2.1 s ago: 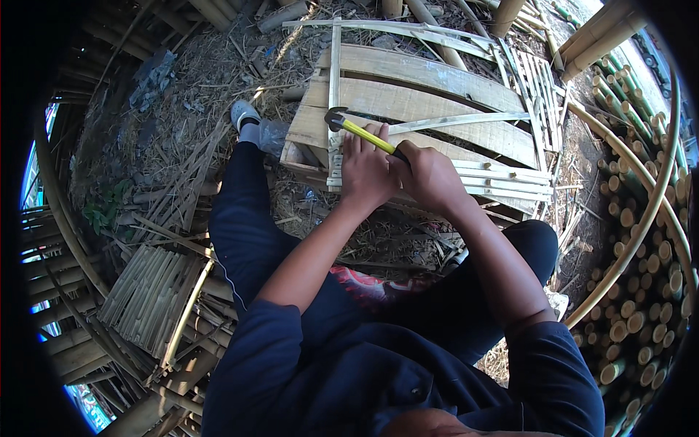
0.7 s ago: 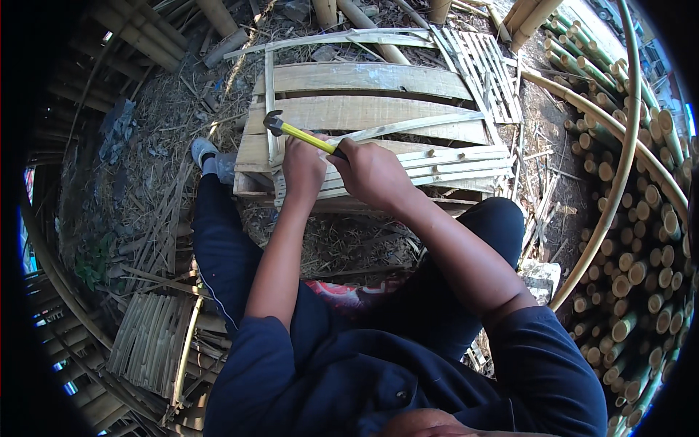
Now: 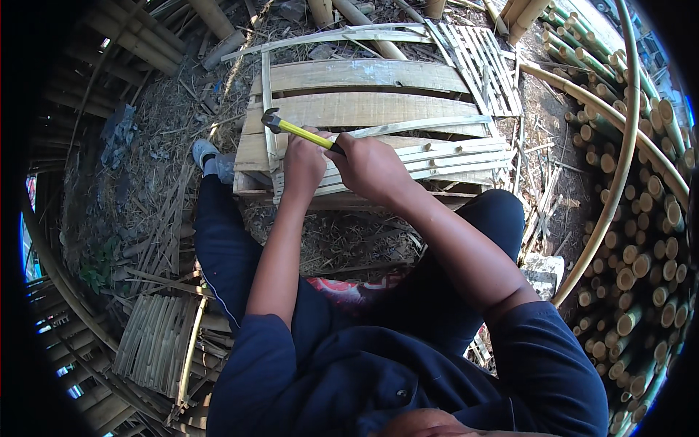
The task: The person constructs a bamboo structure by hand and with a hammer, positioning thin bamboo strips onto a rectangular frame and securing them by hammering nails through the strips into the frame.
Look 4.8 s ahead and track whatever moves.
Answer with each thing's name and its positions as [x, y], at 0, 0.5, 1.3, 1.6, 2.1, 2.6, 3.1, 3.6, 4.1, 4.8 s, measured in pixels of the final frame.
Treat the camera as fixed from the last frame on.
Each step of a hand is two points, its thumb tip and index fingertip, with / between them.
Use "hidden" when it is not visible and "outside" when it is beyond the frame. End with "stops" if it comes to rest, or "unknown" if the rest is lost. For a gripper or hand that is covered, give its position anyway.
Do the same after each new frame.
claw hammer with yellow and black handle: [315, 138] [311, 134] [329, 135] [322, 139] [317, 138] [312, 145] [307, 147] [301, 140] [308, 149] [310, 146]
left hand: [319, 146]/[326, 136] [340, 169]/[328, 146] stops
right hand: [330, 153]/[347, 154] [329, 147]/[342, 144] [351, 149]/[357, 136] [341, 149]/[353, 139] [335, 148]/[348, 141] [330, 152]/[330, 141] [342, 157]/[310, 146] [337, 155]/[309, 146] [341, 156]/[309, 148] [345, 156]/[310, 145]

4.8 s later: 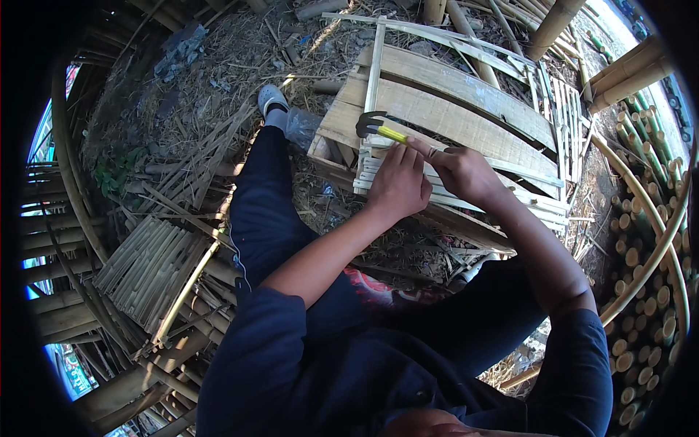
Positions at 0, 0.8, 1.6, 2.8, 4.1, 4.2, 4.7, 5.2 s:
thin bamboo strip: [487, 162] [487, 161] [485, 160] [477, 162] [473, 158] [473, 157] [495, 164] [490, 162]
right hand: [438, 164]/[411, 140] [440, 170]/[418, 142] [440, 173]/[416, 144] [437, 176]/[415, 148] [433, 178]/[413, 148] [436, 176]/[417, 145] [449, 174]/[423, 148] [445, 171]/[417, 147]

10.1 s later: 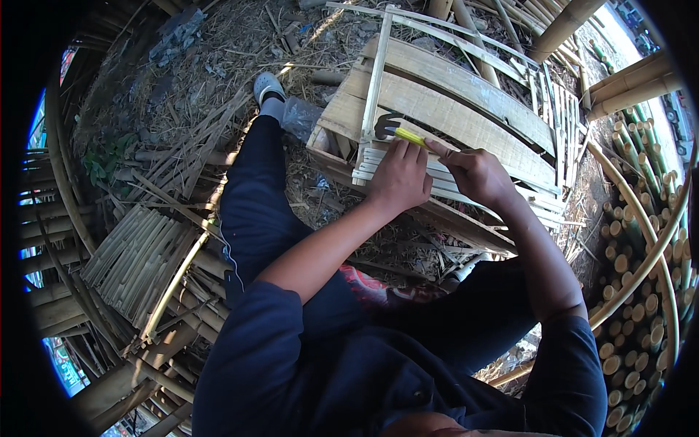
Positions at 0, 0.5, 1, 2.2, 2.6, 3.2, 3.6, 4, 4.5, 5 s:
claw hammer with yellow and black handle: [424, 142] [416, 138] [420, 138] [416, 143] [414, 148] [409, 149] [418, 143] [411, 140] [413, 132] [409, 133]
thin bamboo strip: [501, 168] [493, 164] [500, 165] [519, 172] [514, 173] [511, 172] [496, 164] [490, 162] [492, 163] [485, 162]
right hand: [451, 164]/[429, 145] [445, 163]/[421, 146] [450, 162]/[435, 153] [446, 155]/[420, 134] [438, 161]/[419, 146] [431, 162]/[416, 147] [440, 162]/[435, 152] [433, 161]/[421, 153] [435, 159]/[418, 135] [431, 162]/[414, 131]

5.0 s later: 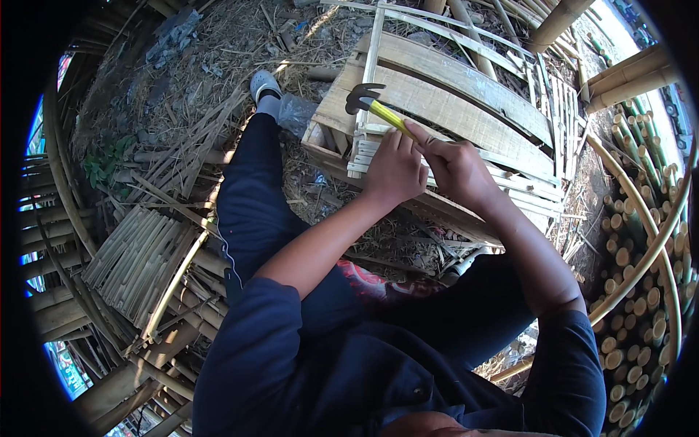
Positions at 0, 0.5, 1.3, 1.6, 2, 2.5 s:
claw hammer with yellow and black handle: [403, 127] [405, 136] [411, 128] [405, 136] [425, 113] [404, 139]
thin bamboo strip: [482, 155] [476, 153] [471, 150] [468, 149] [489, 156] [468, 150]
right hand: [426, 156]/[408, 125] [429, 163]/[414, 135] [434, 167]/[422, 132] [430, 170]/[415, 137] [439, 155]/[434, 115] [421, 168]/[410, 137]

